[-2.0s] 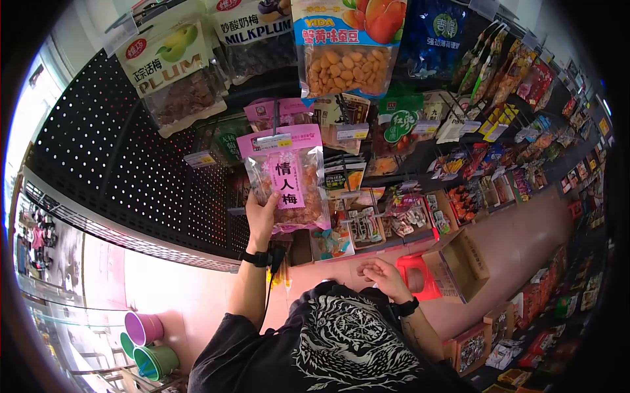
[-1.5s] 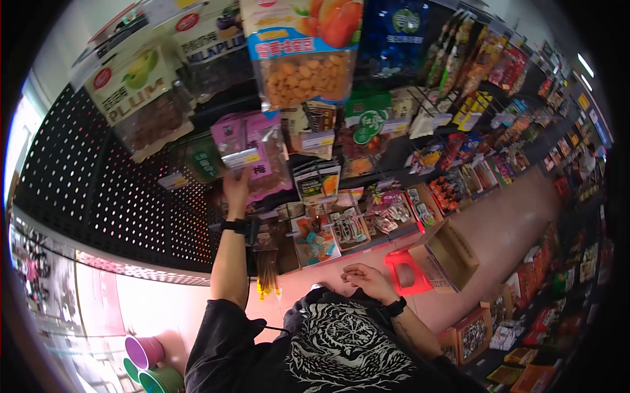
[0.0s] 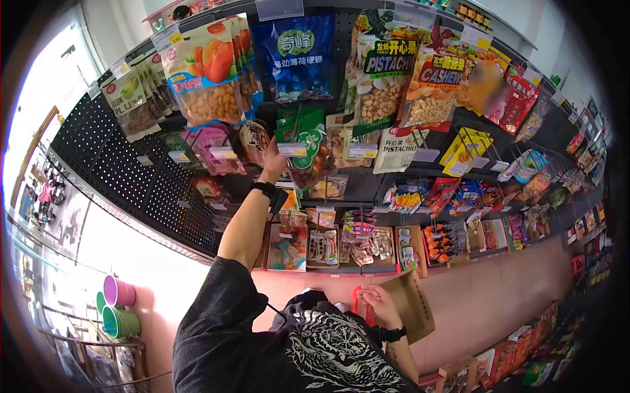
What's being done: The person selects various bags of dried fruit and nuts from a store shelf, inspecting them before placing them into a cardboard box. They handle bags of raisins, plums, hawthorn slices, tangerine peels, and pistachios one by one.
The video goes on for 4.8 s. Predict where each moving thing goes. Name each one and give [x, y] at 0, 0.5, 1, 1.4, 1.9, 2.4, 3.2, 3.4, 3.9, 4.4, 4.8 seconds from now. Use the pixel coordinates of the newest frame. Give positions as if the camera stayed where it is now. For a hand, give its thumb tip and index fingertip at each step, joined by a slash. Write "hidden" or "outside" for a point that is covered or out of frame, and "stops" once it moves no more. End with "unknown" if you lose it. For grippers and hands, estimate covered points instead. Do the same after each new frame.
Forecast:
green bag of red dates: [310, 152] [295, 177] [297, 178] [299, 175] [294, 176] [292, 178] [304, 228] [352, 266] [418, 304] [411, 320] [398, 324]
left hand: [289, 145]/[285, 136] [283, 162]/[286, 156] [284, 161]/[288, 155] [284, 163]/[287, 156] [279, 160]/[282, 152] [279, 159]/[283, 153] [309, 219]/[307, 214] [353, 260]/[352, 256] [363, 267]/[366, 264] [350, 275]/[350, 273] [307, 196]/[307, 198]
right hand: [365, 295]/[363, 288] [341, 272]/[340, 267] [333, 272]/[333, 265] [358, 273]/[357, 267] [377, 279]/[374, 273] [378, 278]/[374, 272] [382, 280]/[383, 269] [377, 289]/[386, 261] [420, 313]/[422, 311] [421, 328]/[420, 327] [415, 315]/[420, 308]

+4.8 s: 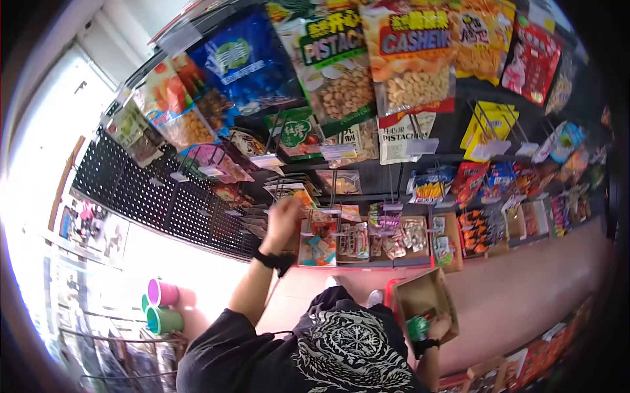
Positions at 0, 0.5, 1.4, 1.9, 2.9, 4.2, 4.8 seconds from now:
green bag of red dates: [297, 135] [305, 135] [280, 191] [331, 276] [423, 328] stops
bag of dried tangerine peel: [352, 143] [352, 143] [352, 143] [352, 143] [352, 143] [347, 137] [341, 175]
left hand: [299, 203]/[301, 204] [286, 143]/[278, 135] [263, 186]/[270, 177] [316, 267]/[321, 258] [356, 300]/[357, 293] [335, 133]/[333, 124] [324, 155]/[329, 149]
right hand: [436, 319]/[442, 312] [387, 278]/[390, 273] [340, 295]/[343, 291] [340, 300]/[363, 276] [441, 333]/[442, 332] [371, 290]/[375, 286] [370, 290]/[373, 287]

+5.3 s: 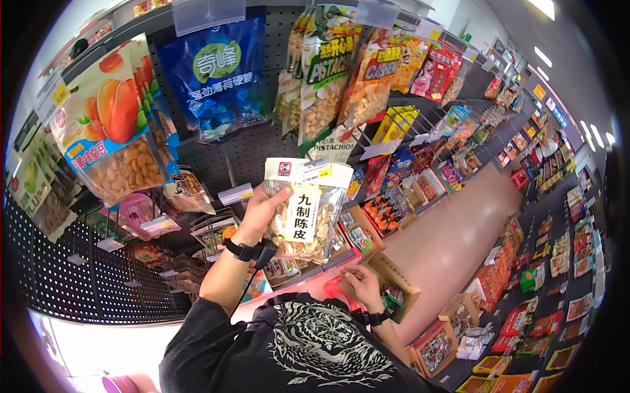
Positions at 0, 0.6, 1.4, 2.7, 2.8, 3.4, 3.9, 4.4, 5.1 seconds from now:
bag of dried tangerine peel: [304, 210] [334, 292] [375, 276] [369, 282] stops
white bag of pistachios: [333, 147] [333, 147] [333, 147] [337, 150] [340, 151] [355, 171] [362, 182] [378, 242] [400, 281]
left hand: [291, 191]/[293, 183] [341, 287]/[346, 276] [354, 290]/[350, 286] [330, 143]/[323, 137] [333, 141]/[327, 136] [349, 165]/[344, 158] [357, 174]/[349, 168] [373, 242]/[369, 232] [370, 282]/[368, 272]
right hand: [346, 274]/[345, 269] [366, 293]/[366, 281] [393, 277]/[389, 276] [372, 300]/[374, 296] [374, 296]/[375, 291] [378, 287]/[378, 283] [378, 286]/[378, 283] [391, 271]/[398, 257] [419, 281]/[416, 275]

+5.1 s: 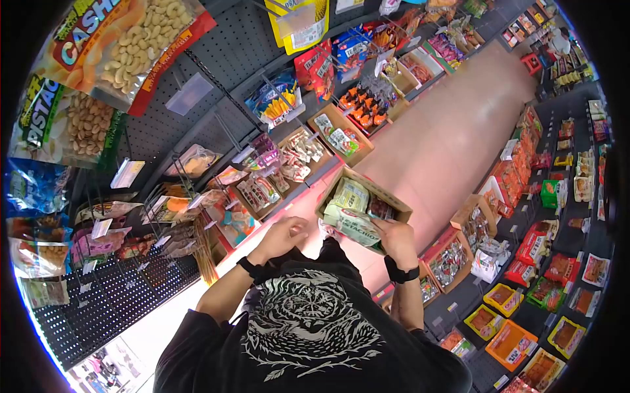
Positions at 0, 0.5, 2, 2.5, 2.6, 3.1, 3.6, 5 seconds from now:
white bag of pistachios: [354, 227] [306, 229] [177, 266] [182, 261] [180, 261] [183, 257] [183, 241] [213, 121]
white bag of pistachios: hidden hidden [194, 172] [187, 156] [186, 156] [188, 103] [168, 107] hidden
left hand: [306, 238]/[306, 222] [289, 241]/[287, 220] [174, 277]/[175, 269] [178, 273]/[178, 263] [177, 274]/[177, 264] [178, 273]/[177, 260] [182, 259]/[180, 245] [188, 263]/[190, 255]
right hand: [379, 230]/[375, 220] [342, 214]/[343, 181] [243, 134]/[248, 124] [235, 114]/[240, 104] [234, 115]/[240, 105] [211, 76]/[228, 74] [201, 259]/[196, 234] [219, 105]/[227, 99]

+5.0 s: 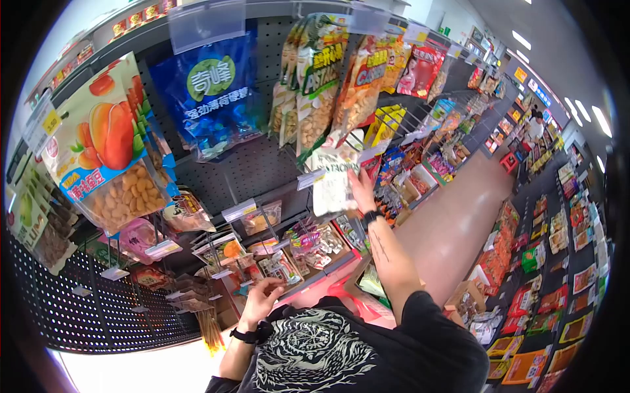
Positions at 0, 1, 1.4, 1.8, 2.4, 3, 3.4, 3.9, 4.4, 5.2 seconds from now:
bag of dried tangerine peel: [373, 282] [373, 282] [376, 276] [397, 265] [360, 264] [315, 263] [306, 264] [315, 268] [315, 269] [312, 273]
bag of dried tangerine peel: hidden hidden hidden hidden hidden [278, 255] [271, 259] [276, 264] stops
white bag of pistachios: [335, 181] [326, 155] stops
left hand: [281, 289]/[280, 284] [342, 283]/[344, 285] [357, 288]/[354, 290] [380, 275]/[367, 267] [358, 276]/[355, 268] [307, 279]/[295, 265] [279, 275]/[279, 267] [288, 279]/[283, 269] [288, 280]/[285, 272] [295, 282]/[291, 269]
right hand: [351, 171]/[349, 170] [385, 298]/[385, 286] [386, 285]/[384, 285] [420, 258]/[418, 253] [380, 228]/[365, 227] [330, 274]/[328, 252] [321, 275]/[321, 253] [328, 280]/[331, 258] stops

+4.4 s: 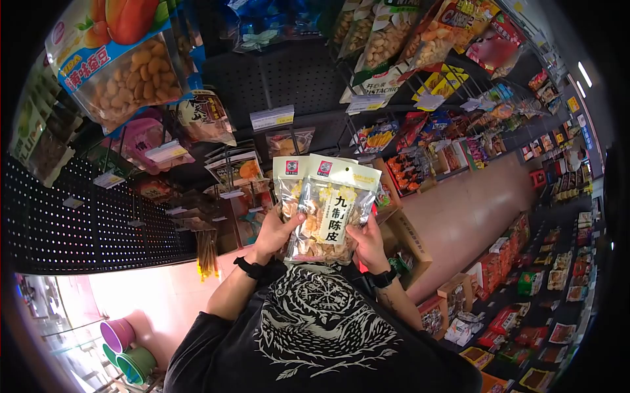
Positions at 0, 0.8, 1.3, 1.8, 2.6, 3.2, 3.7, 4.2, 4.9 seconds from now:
bag of dried tangerine peel: [336, 210] [332, 214] [344, 211] [369, 206] [394, 217] [396, 217] [413, 228] [401, 223] [388, 204]
bag of dried tangerine peel: [292, 198] [296, 198] hidden hidden [352, 151] [358, 143] [325, 138] [320, 102] [337, 94]
left hand: [304, 215]/[303, 205] [312, 219]/[310, 203] [329, 218]/[325, 202] [360, 218]/[350, 201] [325, 157]/[325, 155] [330, 139]/[331, 144] [317, 131]/[306, 127] [307, 106]/[301, 102] [384, 221]/[372, 206]
right hand: [348, 226]/[354, 205] [348, 228]/[356, 207] [360, 227]/[370, 201] [387, 221]/[393, 194] [414, 214]/[414, 209] [417, 213]/[416, 208] [424, 232]/[421, 227] [422, 223]/[421, 219] [414, 206]/[409, 197]

